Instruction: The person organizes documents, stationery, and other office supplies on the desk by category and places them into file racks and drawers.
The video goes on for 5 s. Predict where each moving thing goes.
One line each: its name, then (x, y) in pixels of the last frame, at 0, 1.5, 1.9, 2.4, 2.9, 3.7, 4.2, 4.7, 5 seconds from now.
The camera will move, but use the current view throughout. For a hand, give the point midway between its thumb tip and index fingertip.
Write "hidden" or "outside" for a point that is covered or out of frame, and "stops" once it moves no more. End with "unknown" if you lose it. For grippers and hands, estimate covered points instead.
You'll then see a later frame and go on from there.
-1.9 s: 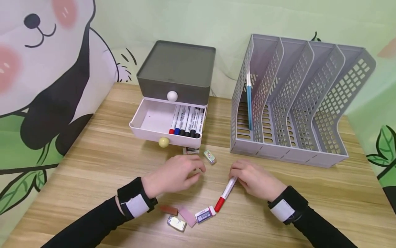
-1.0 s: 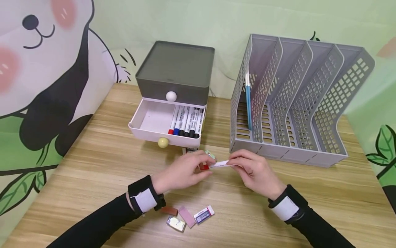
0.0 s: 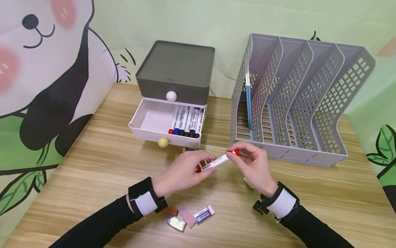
red-capped white marker: (217, 162) (166, 112) (164, 106) (172, 115) stops
lavender drawer with yellow knob: (168, 124) (168, 124) (168, 124) (168, 124) (168, 124) (168, 124) (169, 123) (170, 118) (172, 115)
left hand: (213, 163) (163, 120) (166, 118) (169, 125) (165, 125) (162, 149) (165, 145) (167, 138) (170, 130)
right hand: (224, 151) (193, 142) unknown

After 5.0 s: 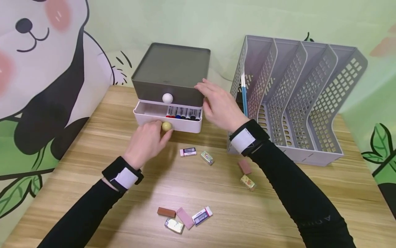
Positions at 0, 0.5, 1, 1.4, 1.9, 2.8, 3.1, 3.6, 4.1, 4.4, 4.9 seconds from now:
yellow drawer with dark knob: hidden (181, 126) (181, 126) (175, 126) (172, 129) (168, 137) stops
left hand: (167, 132) (170, 121) (169, 131) (171, 130) (169, 138) (165, 158) (164, 160) (163, 161) (164, 162) (163, 162) (178, 166)
right hand: (198, 95) (199, 95) (200, 96) (201, 96) (200, 96) (200, 96) (200, 96) (200, 96) (201, 97) (203, 101) (212, 135)

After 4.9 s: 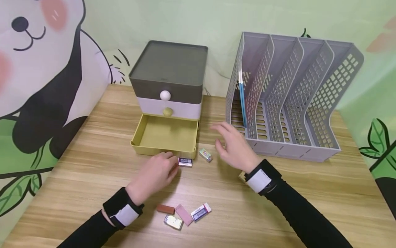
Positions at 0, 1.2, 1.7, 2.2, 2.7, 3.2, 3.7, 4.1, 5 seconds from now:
small eraser in dark blue and white sleeve: (185, 163) (190, 170) (188, 175) (176, 172) (178, 138) (181, 140) (187, 144) (191, 147) (191, 145)
left hand: (176, 164) (189, 168) (188, 174) (180, 169) (182, 137) (184, 140) (186, 138) (189, 138) (179, 155)
right hand: (210, 132) (206, 149) (194, 147) (193, 149) (194, 149) (194, 148) (198, 144) (204, 144) (223, 154)

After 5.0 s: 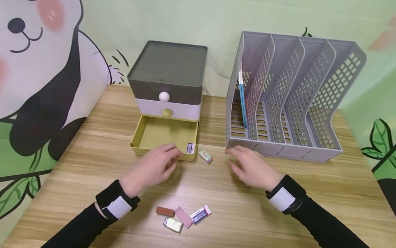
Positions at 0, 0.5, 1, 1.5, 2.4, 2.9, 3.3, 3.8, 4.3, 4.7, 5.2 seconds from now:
yellow patterned eraser: hidden (245, 179) (246, 179) (246, 179) (227, 162) (219, 162) (212, 160) (184, 140) (180, 140) (180, 146) (184, 147)
left hand: (179, 157) (183, 166) (184, 170) (185, 171) (203, 161) (212, 155) (206, 154) (182, 134) (180, 133) (181, 140) (183, 140)
right hand: (223, 155) (236, 165) (235, 172) (237, 174) (223, 162) (216, 161) (212, 161) (202, 152) (194, 158) stops

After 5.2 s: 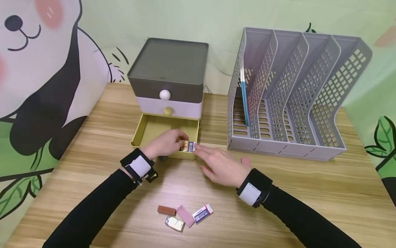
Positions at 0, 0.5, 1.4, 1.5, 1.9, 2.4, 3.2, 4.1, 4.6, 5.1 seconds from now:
short dusty pink eraser: (246, 163) (246, 163) (245, 165) (245, 165) (245, 166) (245, 167) (236, 151) (225, 139) (223, 141) (217, 140)
left hand: (185, 139) (186, 140) (185, 154) (186, 158) (188, 167) (190, 169) (203, 142) (210, 131) (214, 135) (213, 134)
right hand: (195, 157) (196, 156) (226, 156) (229, 159) (235, 163) (237, 163) (231, 149) (221, 137) (219, 139) (215, 139)

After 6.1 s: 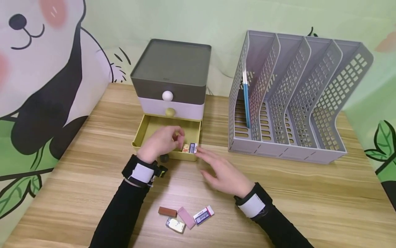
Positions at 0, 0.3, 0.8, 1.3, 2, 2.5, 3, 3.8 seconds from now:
large eraser in blue, white and pink sleeve: (204, 215) (204, 215) (204, 215) (204, 215) (204, 215) (203, 215) (204, 214) (213, 162)
left hand: (181, 140) (179, 138) (181, 144) (182, 141) (185, 159) (187, 180) (187, 180) (194, 148)

